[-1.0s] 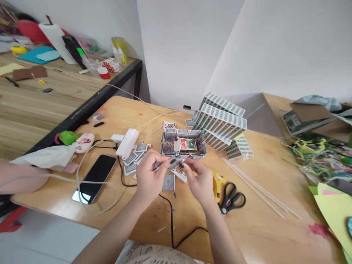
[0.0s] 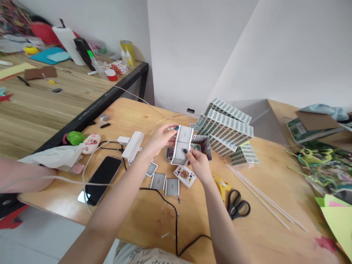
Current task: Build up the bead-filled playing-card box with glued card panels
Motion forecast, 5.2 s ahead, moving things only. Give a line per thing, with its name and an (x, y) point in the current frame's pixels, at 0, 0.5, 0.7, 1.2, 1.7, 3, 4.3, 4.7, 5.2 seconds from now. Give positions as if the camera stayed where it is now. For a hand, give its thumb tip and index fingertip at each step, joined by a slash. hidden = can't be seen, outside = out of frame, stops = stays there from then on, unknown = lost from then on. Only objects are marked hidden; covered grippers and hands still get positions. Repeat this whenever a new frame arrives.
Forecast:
folded grey playing-card panel: (182, 144) (180, 142) (179, 141) (178, 143) (176, 144) (175, 143) (184, 151) (188, 149) (193, 145)
bead-filled playing-card box: (194, 147) (194, 147) (194, 147) (194, 147) (194, 147) (189, 146) (177, 141) stops
left hand: (178, 130)/(179, 126) (176, 131)/(176, 126) (175, 133)/(175, 126) (172, 135)/(171, 129) (172, 135)/(172, 130) (164, 137)/(172, 133) (174, 164)/(170, 150) (179, 156)/(177, 154) (184, 151)/(183, 152)
right hand: (185, 151)/(186, 160) (180, 156)/(185, 154) (179, 157)/(184, 155) (180, 154)/(182, 157) (178, 155)/(182, 159) (176, 162)/(180, 152) (194, 156)/(203, 141) (198, 158)/(196, 156) (194, 158)/(193, 158)

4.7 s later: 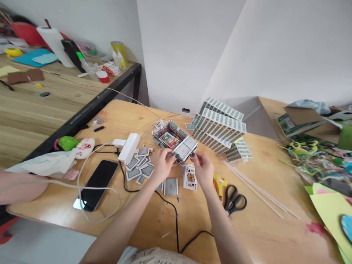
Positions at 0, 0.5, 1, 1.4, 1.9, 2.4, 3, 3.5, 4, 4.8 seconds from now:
left hand: (176, 156)/(174, 154) (181, 151)/(180, 151) (180, 150)/(181, 149) (177, 152)/(180, 153) (179, 151)/(178, 152) (181, 150)/(177, 153) (180, 149)/(176, 152) (180, 150)/(176, 151) (177, 151)/(175, 152) (180, 153)/(176, 153)
right hand: (194, 156)/(193, 155) (191, 157)/(190, 157) (194, 156)/(191, 158) (190, 159)/(188, 160) (188, 158)/(187, 161) (188, 157)/(188, 162) (190, 162)/(185, 161) (191, 156)/(187, 151) (188, 158)/(185, 154) (190, 157)/(190, 150)

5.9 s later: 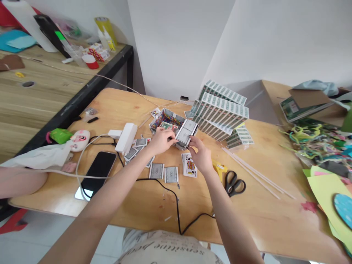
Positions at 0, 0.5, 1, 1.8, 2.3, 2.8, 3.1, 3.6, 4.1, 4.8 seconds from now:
folded grey playing-card panel: (186, 132) (186, 132) (187, 130) (187, 132) (187, 142) (183, 149) (176, 148) (172, 151) stops
bead-filled playing-card box: (172, 125) (171, 125) (172, 124) (172, 125) (174, 144) (171, 139) (167, 136) (169, 136) stops
left hand: (178, 141)/(174, 141) (178, 141)/(175, 141) (177, 141)/(174, 140) (177, 146)/(179, 135) (177, 143)/(178, 136) (175, 145)/(179, 134) (166, 151)/(167, 137) (162, 150)/(162, 130) (162, 146)/(162, 143) (161, 148)/(162, 140)
right hand: (190, 148)/(189, 137) (189, 145)/(188, 134) (190, 144)/(187, 137) (189, 145)/(191, 136) (194, 141)/(193, 134) (188, 157)/(192, 148) (183, 159)/(181, 152) (174, 148)/(175, 149) (173, 148)/(176, 152) (177, 146)/(181, 149)

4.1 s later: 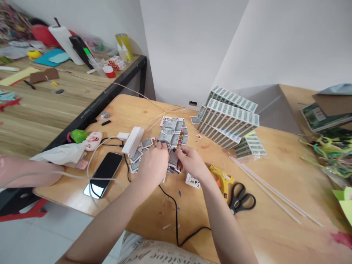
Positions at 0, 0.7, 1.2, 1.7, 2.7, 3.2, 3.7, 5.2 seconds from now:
left hand: (164, 150)/(164, 148) (163, 153)/(165, 145) (165, 155)/(166, 145) (167, 168)/(171, 147) (171, 167)/(174, 147) (175, 166)/(172, 147) (175, 167)/(173, 148) (169, 169)/(176, 151)
right hand: (175, 153)/(177, 158) (179, 152)/(183, 155) (177, 150)/(180, 155) (179, 148)/(181, 157) (181, 149)/(182, 157) (181, 149)/(182, 157) stops

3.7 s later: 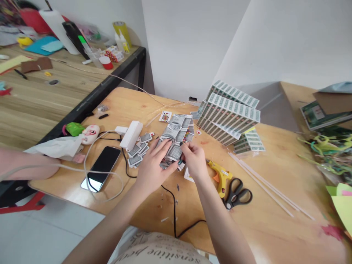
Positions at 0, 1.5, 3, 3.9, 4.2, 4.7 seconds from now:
folded grey playing-card panel: (175, 152) (176, 153) (176, 153) (185, 155) (182, 156) (180, 156)
bead-filled playing-card box: (177, 137) (178, 138) (178, 137) (186, 140) stops
left hand: (173, 161)/(172, 142) (167, 163)/(175, 145) (174, 162)/(174, 141) (172, 156)/(180, 144) (170, 154)/(179, 144) (181, 168)/(183, 142)
right hand: (182, 144)/(183, 152) (181, 146)/(182, 153) (186, 147)/(185, 153) (194, 152)/(191, 161) (189, 153)/(188, 161) (186, 152)/(186, 159)

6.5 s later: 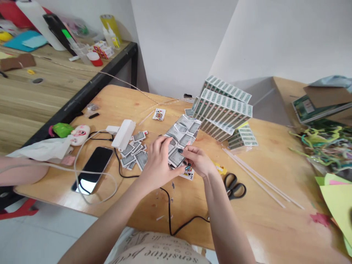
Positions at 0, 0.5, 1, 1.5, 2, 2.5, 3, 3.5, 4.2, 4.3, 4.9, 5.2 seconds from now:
left hand: (181, 166)/(175, 139) (180, 164)/(175, 140) (180, 164)/(176, 143) (181, 166)/(175, 144) (179, 165)/(176, 145) (179, 166)/(178, 148) (178, 168)/(175, 160) (176, 166)/(174, 148) (180, 169)/(175, 147) (179, 168)/(175, 147) stops
right hand: (181, 152)/(186, 157) (181, 152)/(186, 157) (181, 150)/(185, 157) (182, 150)/(184, 157) (181, 150)/(183, 158) (181, 152)/(185, 159) (178, 153)/(178, 157) (175, 152)/(175, 157) (172, 155)/(171, 152) (172, 155)/(171, 150) stops

